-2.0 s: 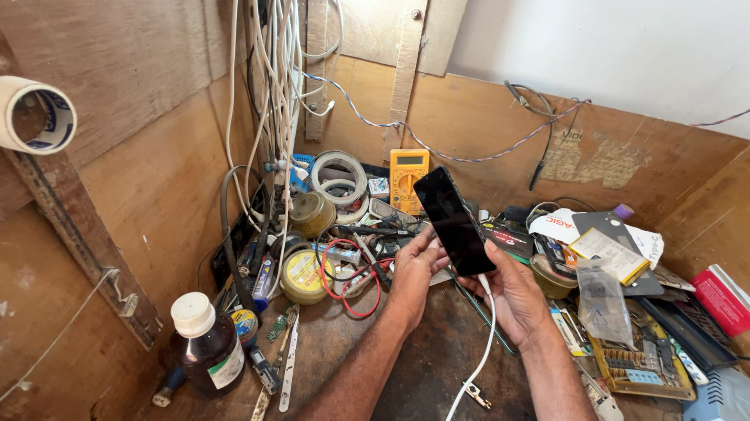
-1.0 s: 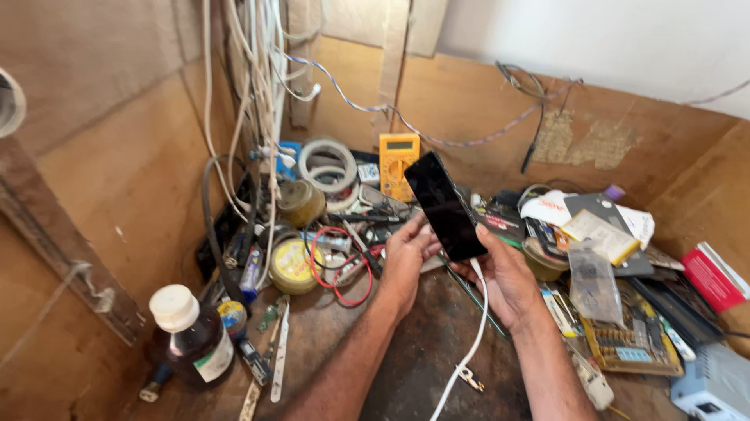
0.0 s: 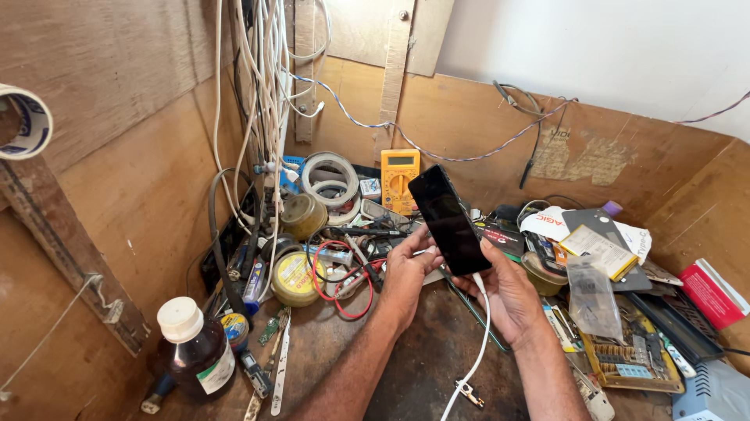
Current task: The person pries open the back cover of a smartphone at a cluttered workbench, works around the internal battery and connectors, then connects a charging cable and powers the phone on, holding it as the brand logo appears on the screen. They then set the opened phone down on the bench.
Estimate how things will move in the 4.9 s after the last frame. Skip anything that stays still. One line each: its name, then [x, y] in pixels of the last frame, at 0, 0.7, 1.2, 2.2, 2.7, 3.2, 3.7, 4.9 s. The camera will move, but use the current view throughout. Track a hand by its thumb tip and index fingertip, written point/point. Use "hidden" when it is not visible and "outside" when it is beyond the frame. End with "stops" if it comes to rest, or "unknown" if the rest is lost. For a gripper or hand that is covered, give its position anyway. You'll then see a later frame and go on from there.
black smartphone: [449, 221] [452, 220] [452, 220] [453, 220] [443, 224] [441, 225] [434, 230] [437, 231]
left hand: [435, 253]/[436, 221] [437, 257]/[439, 219] [436, 257]/[438, 221] [438, 251]/[437, 222] [446, 247]/[440, 230] [446, 250]/[436, 229] [437, 248]/[424, 240] [439, 252]/[426, 242]
right hand: [488, 244]/[467, 242] [492, 245]/[466, 242] [493, 245]/[469, 242] [492, 245]/[470, 243] [484, 247]/[464, 249] [483, 248]/[461, 249] [480, 247]/[461, 249] [463, 259]/[457, 248]

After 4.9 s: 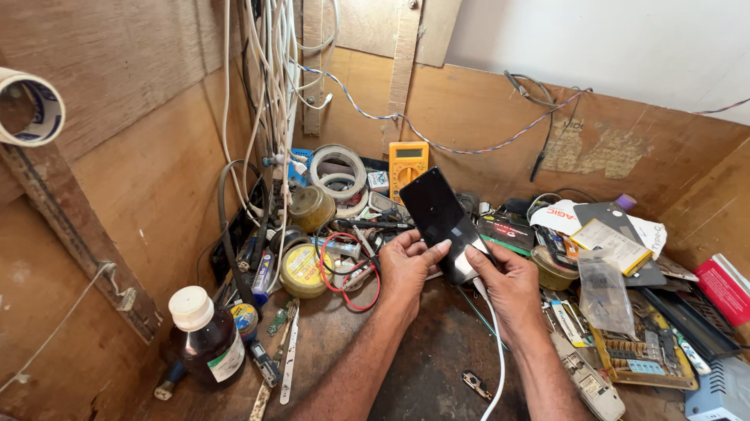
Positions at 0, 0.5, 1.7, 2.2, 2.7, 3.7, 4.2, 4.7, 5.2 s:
black smartphone: [445, 225] [448, 227] [449, 226] [450, 227] [450, 225] [461, 233] [454, 237] stops
white charging cable: [500, 350] [502, 350] [506, 348] [507, 349] [505, 353] [520, 348] [519, 352] stops
left hand: [447, 245]/[434, 236] [446, 245]/[440, 233] [444, 241]/[445, 231] [445, 240]/[447, 232] [457, 244]/[455, 237] [422, 220]/[442, 230] [402, 211]/[425, 217] [404, 208]/[424, 224] [394, 210]/[423, 222]
right hand: [471, 253]/[465, 242] [477, 251]/[470, 241] [477, 253]/[471, 243] [477, 253]/[472, 244] [472, 254]/[473, 238] [495, 254]/[484, 245] [490, 261]/[480, 249] stops

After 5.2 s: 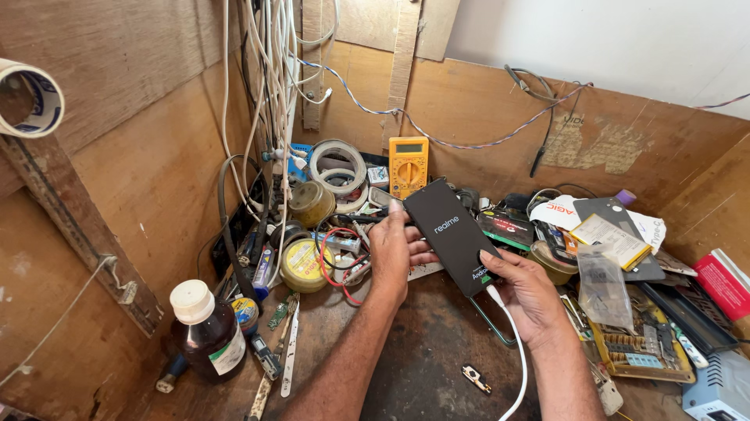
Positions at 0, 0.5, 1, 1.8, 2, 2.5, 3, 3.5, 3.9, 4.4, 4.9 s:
white charging cable: [521, 351] [521, 355] [517, 359] [517, 360] [517, 361] [517, 361] [516, 362] [515, 362] [513, 363] [514, 361] [507, 359]
left hand: [394, 206]/[423, 218] [421, 220]/[426, 213] [418, 219]/[422, 215] [418, 219]/[422, 214] [417, 219]/[424, 214] [415, 217]/[424, 214] [415, 219]/[424, 211] [415, 219]/[423, 211] [422, 219]/[425, 209] [449, 247]/[422, 206] [438, 240]/[419, 206]
right hand: [488, 256]/[476, 246] [485, 254]/[476, 244] [481, 256]/[475, 242] [481, 256]/[473, 243] [481, 256]/[475, 242] [481, 256]/[474, 243] [481, 256]/[473, 244] [480, 256]/[472, 242] [478, 256]/[473, 242] [474, 259]/[469, 246] [492, 242]/[471, 251]

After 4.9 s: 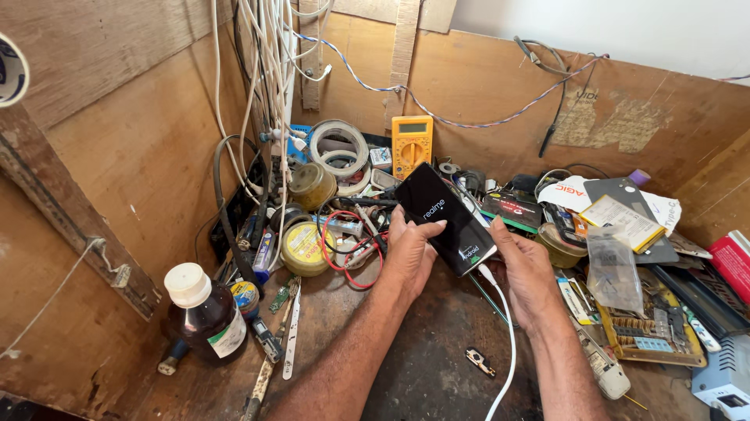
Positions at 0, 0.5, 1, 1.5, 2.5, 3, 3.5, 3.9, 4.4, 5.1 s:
left hand: [443, 224]/[424, 189] [417, 199]/[424, 191] [396, 192]/[419, 183] stops
right hand: [498, 225]/[476, 235] [491, 231]/[474, 233] stops

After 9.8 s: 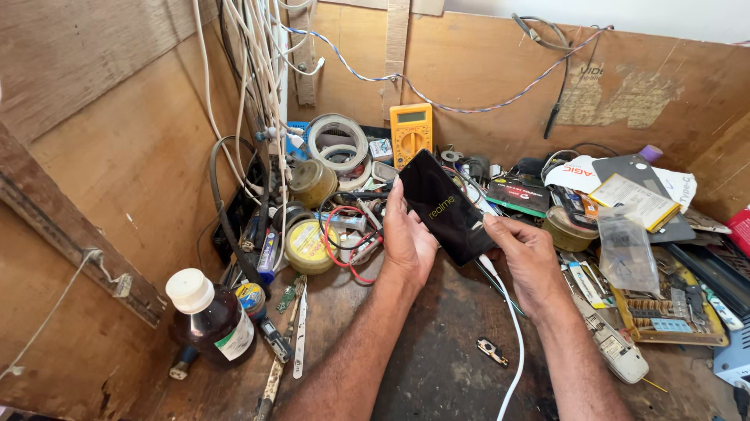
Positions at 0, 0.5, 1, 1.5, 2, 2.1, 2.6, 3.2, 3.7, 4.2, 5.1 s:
black smartphone: [446, 207] [446, 207] [446, 207] [447, 206] [443, 204] [440, 204] [429, 204] [427, 197] [439, 202] [440, 202] [432, 193]
white charging cable: [520, 337] [520, 338] [519, 336] [519, 333] [518, 334] [515, 334] [508, 327] [455, 323] [465, 330] [474, 330] [478, 343]
left hand: [396, 181]/[420, 170] [395, 181]/[419, 170] [396, 180]/[421, 168] [397, 179]/[420, 168] [456, 195]/[437, 174] [471, 206]/[432, 174] [436, 194]/[417, 171] [404, 177]/[426, 169] [439, 197]/[444, 181] [454, 221]/[450, 185] [446, 209]/[436, 168]
right hand: [489, 221]/[474, 223] [491, 220]/[475, 224] [491, 221]/[476, 224] [491, 220]/[475, 224] [487, 220]/[475, 218] [481, 222]/[472, 218] [494, 212]/[478, 208] [466, 243]/[443, 259] [457, 251]/[443, 266] [462, 250]/[447, 265] [460, 258]/[449, 276]

